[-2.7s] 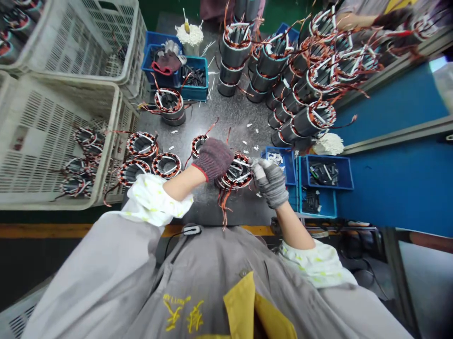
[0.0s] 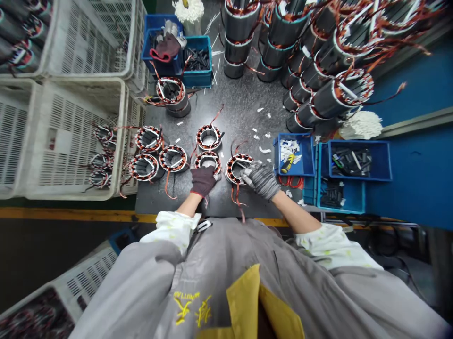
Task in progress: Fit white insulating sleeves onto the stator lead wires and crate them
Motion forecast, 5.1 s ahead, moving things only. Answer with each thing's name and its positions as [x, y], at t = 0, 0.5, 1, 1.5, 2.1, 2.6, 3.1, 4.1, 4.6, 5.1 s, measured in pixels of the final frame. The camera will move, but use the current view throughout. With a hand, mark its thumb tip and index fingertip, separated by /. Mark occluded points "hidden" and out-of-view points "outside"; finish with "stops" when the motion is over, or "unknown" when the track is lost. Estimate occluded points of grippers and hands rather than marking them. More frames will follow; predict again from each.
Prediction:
left hand: [219, 175]/[214, 170] [248, 182]/[246, 177] [234, 173]/[239, 164] [231, 173]/[229, 163] [235, 164]/[235, 153] [244, 164]/[246, 157] [248, 162]/[246, 159] [237, 162]/[236, 161] [235, 162]/[232, 160] [238, 157]/[238, 158]
right hand: [241, 175]/[242, 177] [261, 173]/[258, 170] [240, 180]/[242, 174] [242, 180]/[245, 176] [248, 176]/[247, 171] unknown

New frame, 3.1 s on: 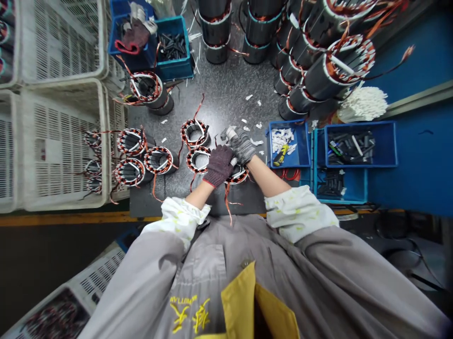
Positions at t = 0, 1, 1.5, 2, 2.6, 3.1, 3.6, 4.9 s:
left hand: [236, 158]/[234, 156] [223, 160]/[224, 158] [222, 160]/[219, 158] [224, 155]/[226, 155] [220, 168]/[217, 161] [228, 164]/[227, 154] [224, 164]/[223, 157] [222, 171]/[217, 164]
right hand: [221, 128]/[222, 137] [231, 157]/[234, 157] [229, 157]/[232, 155] [230, 158]/[235, 158] [232, 141]/[232, 147] [224, 161]/[231, 161] unknown

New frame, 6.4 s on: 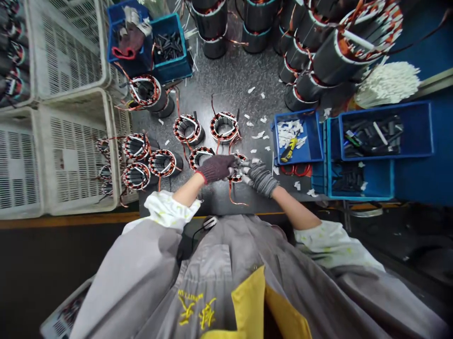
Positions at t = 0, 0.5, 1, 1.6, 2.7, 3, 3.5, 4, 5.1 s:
copper-wound stator: [237, 168] [238, 168] [239, 169] [240, 170] [242, 172] [241, 173] [241, 178] [242, 177] [227, 159]
left hand: [228, 168]/[233, 161] [225, 165]/[226, 157] [233, 174]/[234, 161] [226, 164]/[231, 155] [229, 170]/[224, 164] [228, 169]/[224, 162] [230, 174]/[230, 165] [236, 168]/[235, 166] [246, 116]/[253, 104]
right hand: [241, 177]/[237, 171] [233, 177]/[237, 173] [236, 178]/[238, 173] [251, 166]/[252, 170] [246, 144]/[243, 149] [231, 167]/[236, 163] [260, 143]/[259, 151] [227, 144]/[228, 146] [290, 183]/[291, 182]

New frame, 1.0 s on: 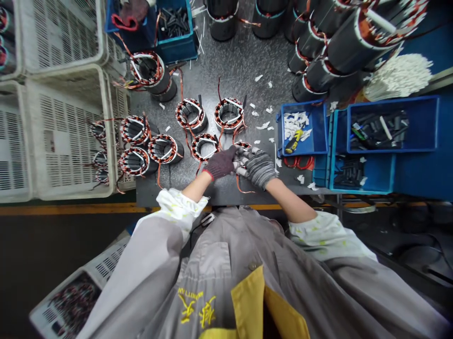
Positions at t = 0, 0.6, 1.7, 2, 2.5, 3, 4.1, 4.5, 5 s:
copper-wound stator: [242, 157] [243, 158] [245, 161] [244, 162] [244, 166] [244, 166] [230, 146] stops
bunch of white sleeve scraps: hidden hidden hidden hidden hidden hidden [266, 112] [262, 118] [266, 153]
left hand: [235, 162]/[237, 150] [229, 151]/[234, 143] [231, 159]/[226, 152] [231, 157]/[226, 151] [232, 163]/[232, 154] [238, 157]/[237, 155] [252, 101]/[260, 89] [264, 97]/[266, 94] [246, 146]/[259, 125]
right hand: [237, 167]/[239, 162] [255, 154]/[254, 159] [250, 132]/[247, 137] [233, 155]/[239, 152] [265, 131]/[263, 140] [231, 131]/[231, 133] [291, 175]/[291, 174] [289, 181]/[294, 174] [265, 169]/[273, 160]

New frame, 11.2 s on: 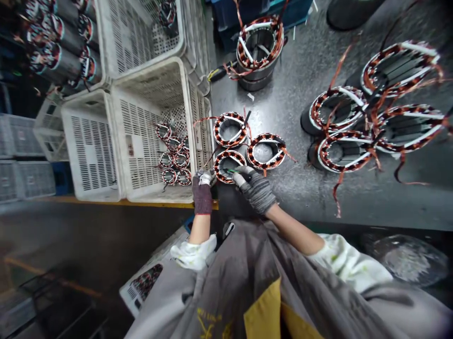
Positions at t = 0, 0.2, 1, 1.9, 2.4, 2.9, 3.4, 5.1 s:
green and black marker pen: [234, 172] [235, 171] [274, 153] [234, 129] [238, 122] [371, 153] [366, 151] [408, 133]
left hand: [206, 175]/[204, 172] [207, 176]/[207, 172] [212, 160]/[206, 158] unknown
right hand: [232, 175]/[232, 173] [230, 174]/[230, 172] [271, 151]/[269, 152] [229, 133]/[229, 131] [238, 123]/[235, 123] [387, 153]/[371, 156] [369, 150]/[357, 151] [410, 129]/[400, 128]

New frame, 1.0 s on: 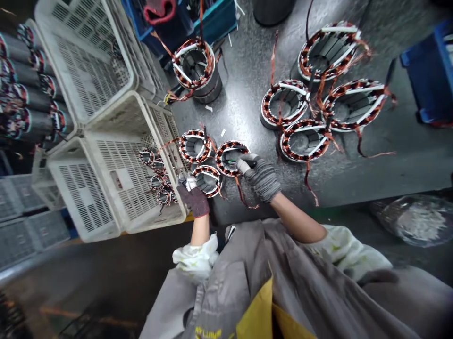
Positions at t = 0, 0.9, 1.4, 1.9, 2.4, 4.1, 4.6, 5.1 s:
green and black marker pen: [241, 161] [199, 147] [196, 144] [323, 142] [320, 141] [356, 113] [381, 44] [329, 52]
right hand: [236, 161]/[237, 161] [195, 153]/[195, 150] [195, 145]/[194, 145] [335, 140]/[326, 144] [322, 140]/[314, 142] [355, 109]/[349, 109] [384, 45]/[373, 44] [327, 49]/[323, 50]

